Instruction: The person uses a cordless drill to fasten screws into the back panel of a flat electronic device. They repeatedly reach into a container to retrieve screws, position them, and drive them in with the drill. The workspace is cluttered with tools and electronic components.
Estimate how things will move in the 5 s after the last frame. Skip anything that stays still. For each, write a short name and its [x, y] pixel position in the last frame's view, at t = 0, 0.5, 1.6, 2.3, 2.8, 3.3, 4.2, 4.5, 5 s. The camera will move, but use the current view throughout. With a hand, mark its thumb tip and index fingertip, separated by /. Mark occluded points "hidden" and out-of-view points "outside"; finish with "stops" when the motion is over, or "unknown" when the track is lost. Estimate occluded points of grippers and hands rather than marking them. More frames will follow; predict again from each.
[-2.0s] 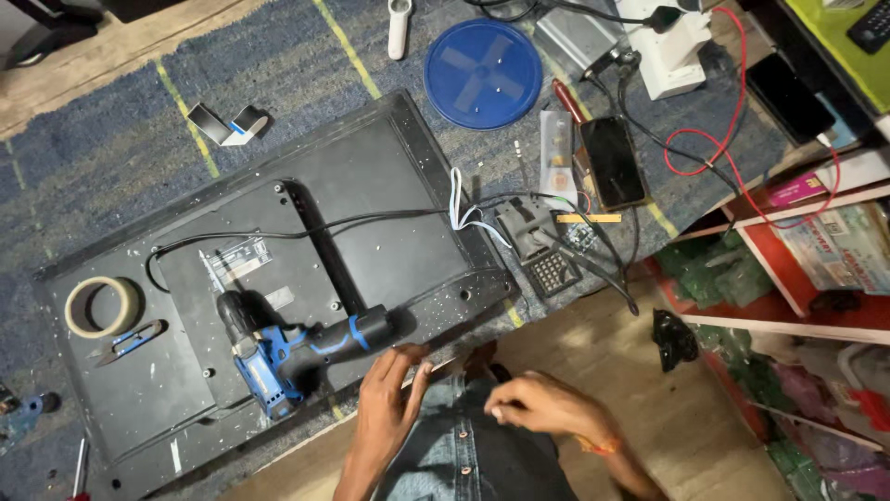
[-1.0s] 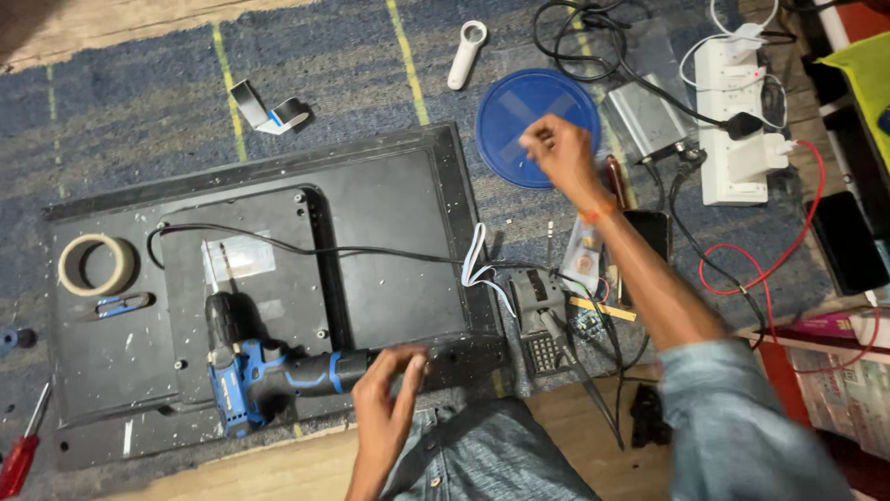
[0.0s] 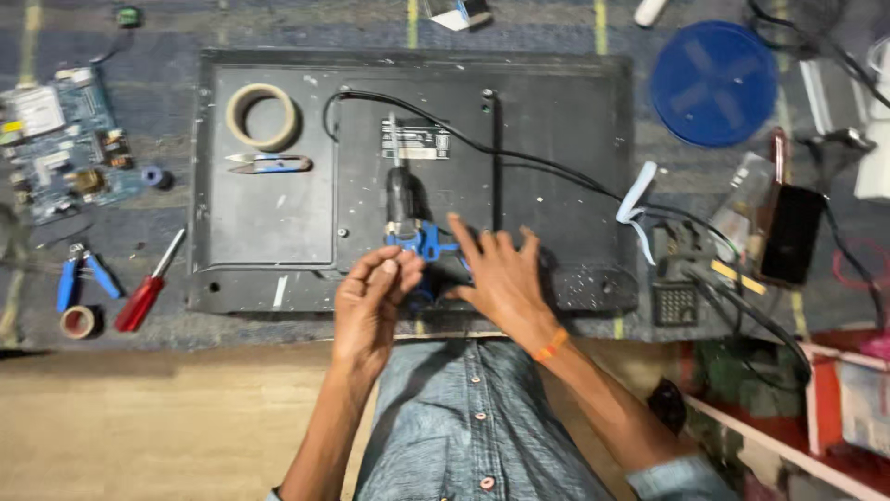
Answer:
blue and black cordless drill: [414, 248] [533, 343] [641, 378] [643, 352] [579, 318] [555, 287] [674, 364] [582, 317] [669, 351]
small metal screw: hidden hidden [475, 251] [497, 279] [488, 271] hidden hidden hidden [488, 282]
left hand: [390, 264]/[398, 252] [367, 237]/[378, 242] [458, 241]/[474, 240] [476, 312]/[464, 285] [478, 313]/[466, 285] [477, 309]/[467, 285] [461, 284]/[459, 269] [456, 289]/[458, 280] [463, 280]/[479, 273]
right hand: [457, 296]/[452, 217] [526, 407]/[547, 325] [619, 428]/[639, 352] [652, 422]/[658, 350] [610, 377]/[600, 284] [568, 332]/[524, 257] [647, 399]/[657, 304] [602, 372]/[609, 290] [516, 331]/[492, 275]

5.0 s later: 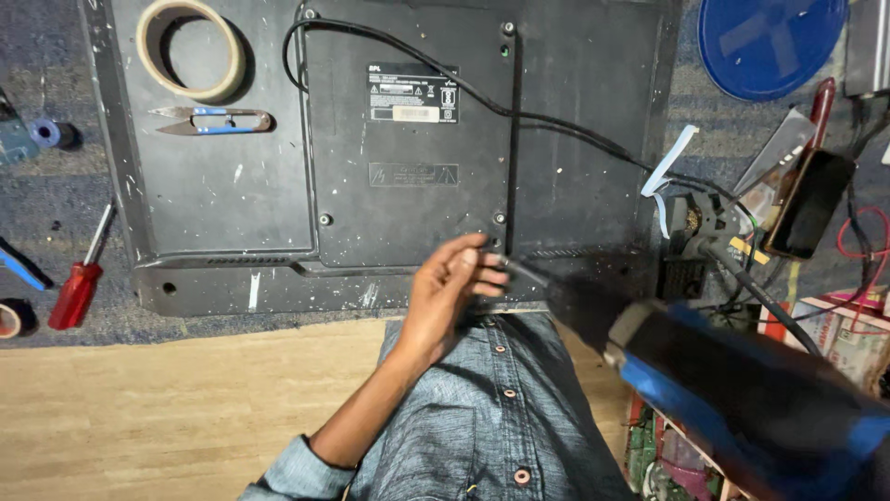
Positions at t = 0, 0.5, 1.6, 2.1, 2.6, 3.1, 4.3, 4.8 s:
blue and black cordless drill: [723, 390] [697, 375] [678, 348] [551, 225] [541, 206] hidden hidden hidden
left hand: [471, 257]/[487, 247] [608, 146]/[611, 136] [687, 45]/[684, 28] [458, 203]/[458, 189] [554, 335]/[565, 322] [811, 493]/[817, 483] outside outside
right hand: [535, 328]/[509, 262] [646, 400]/[656, 335] [648, 376]/[686, 325] [560, 238]/[547, 204] [557, 274]/[557, 232] [712, 426]/[717, 416] outside outside

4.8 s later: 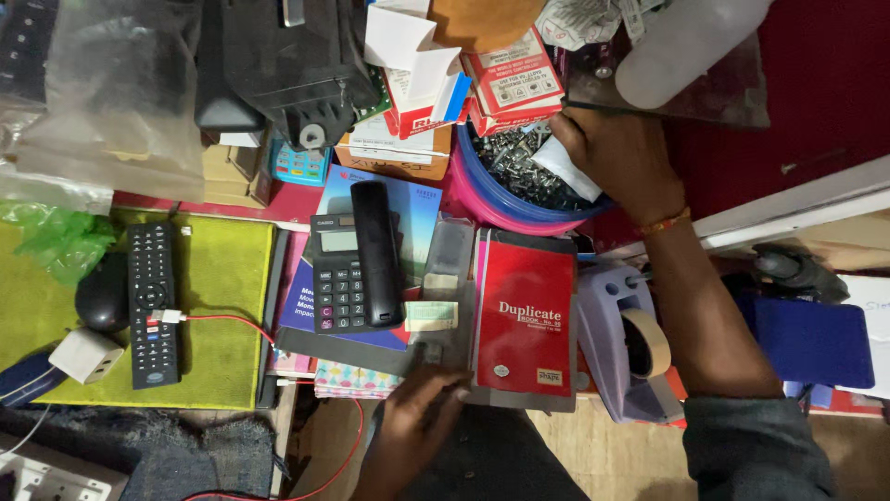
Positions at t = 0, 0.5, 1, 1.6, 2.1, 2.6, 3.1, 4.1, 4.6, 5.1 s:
white paper slip: [565, 167] [569, 180] [629, 136] stops
left hand: [463, 391]/[465, 374] [457, 382]/[458, 365] [462, 377]/[460, 360] [460, 376]/[461, 359] [455, 375]/[455, 359] [454, 378]/[454, 362] [463, 381]/[462, 364] stops
right hand: [553, 121]/[563, 120] [533, 152]/[535, 137] [517, 184]/[515, 156] [525, 163]/[506, 139] [528, 167]/[522, 154] [534, 161]/[511, 143] [533, 160]/[529, 157] [514, 153]/[517, 140] [533, 138]/[507, 129] [524, 133]/[530, 136]

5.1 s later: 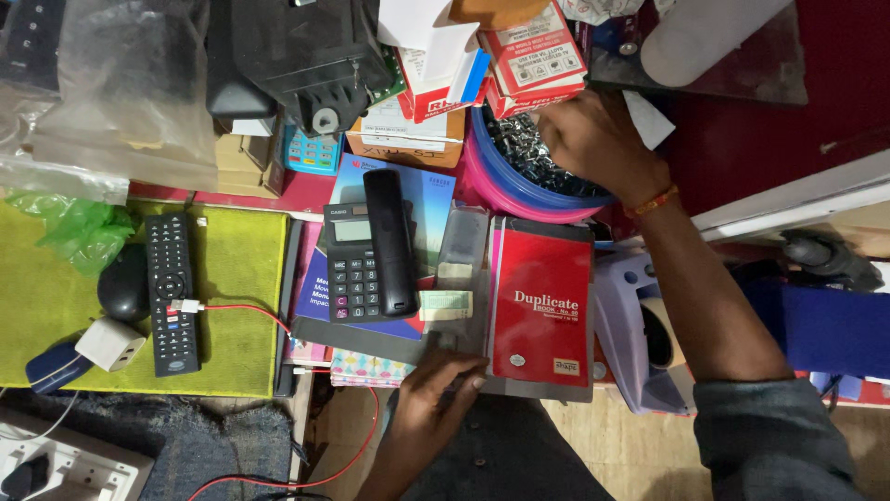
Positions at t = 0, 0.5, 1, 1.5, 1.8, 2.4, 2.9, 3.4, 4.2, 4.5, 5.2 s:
small black adapter with round logo: hidden hidden hidden hidden hidden hidden hidden [593, 175] [570, 181] stops
left hand: [478, 381]/[480, 361] [477, 379]/[480, 361] [478, 377]/[481, 359] [472, 375]/[471, 357] [470, 376]/[471, 358] [466, 371]/[464, 353] [462, 370]/[462, 351] [461, 372]/[461, 353] [466, 367]/[468, 352] [470, 370]/[471, 353] [464, 366]/[467, 350]
right hand: [540, 120]/[546, 124] [536, 118]/[538, 114] [540, 124]/[547, 128] [532, 122]/[533, 118] [542, 137]/[530, 138] [529, 122]/[536, 112] [509, 108]/[501, 73] [554, 117]/[565, 101] [567, 130]/[575, 125] [566, 128]/[580, 139] [572, 126]/[586, 127]

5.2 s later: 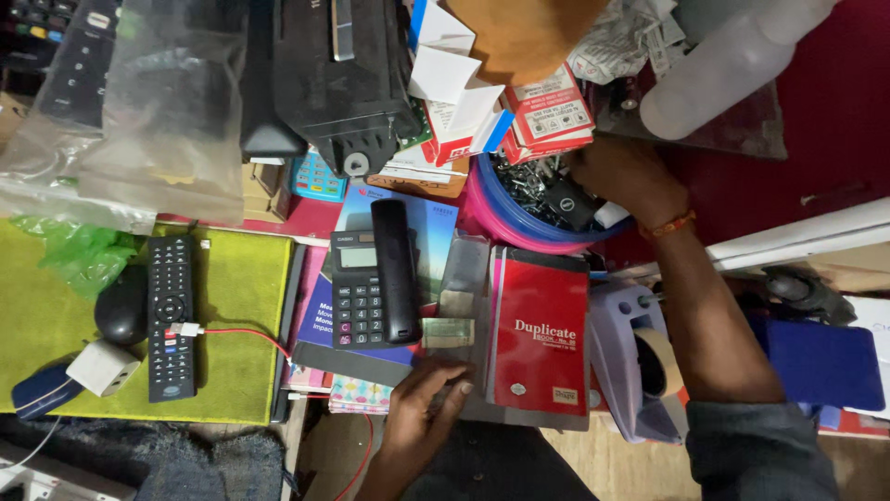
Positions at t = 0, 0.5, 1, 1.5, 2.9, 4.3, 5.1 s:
left hand: [466, 385]/[468, 369] [466, 389]/[468, 373] [465, 390]/[465, 374] [472, 391]/[471, 376] [463, 389]/[461, 372] [496, 412]/[494, 393] [481, 405]/[480, 388]
right hand: [569, 156]/[581, 157] [545, 170]/[554, 146] [551, 155]/[562, 146] [549, 150]/[565, 151] [551, 216]/[531, 165] [550, 168]/[548, 158] [536, 234]/[517, 235]

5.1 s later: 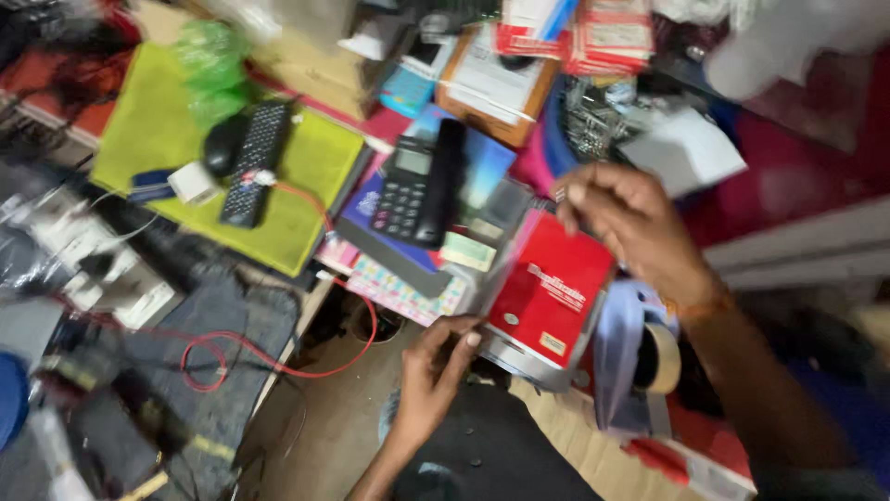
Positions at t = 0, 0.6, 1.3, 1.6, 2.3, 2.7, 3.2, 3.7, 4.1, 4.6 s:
small silver screw: hidden [286, 423] hidden hidden outside outside outside outside outside outside
left hand: [473, 336]/[477, 324] [280, 430]/[293, 405] outside outside outside outside outside outside outside outside
right hand: [579, 196]/[561, 194] [295, 422]/[280, 411] outside outside outside outside outside outside outside outside

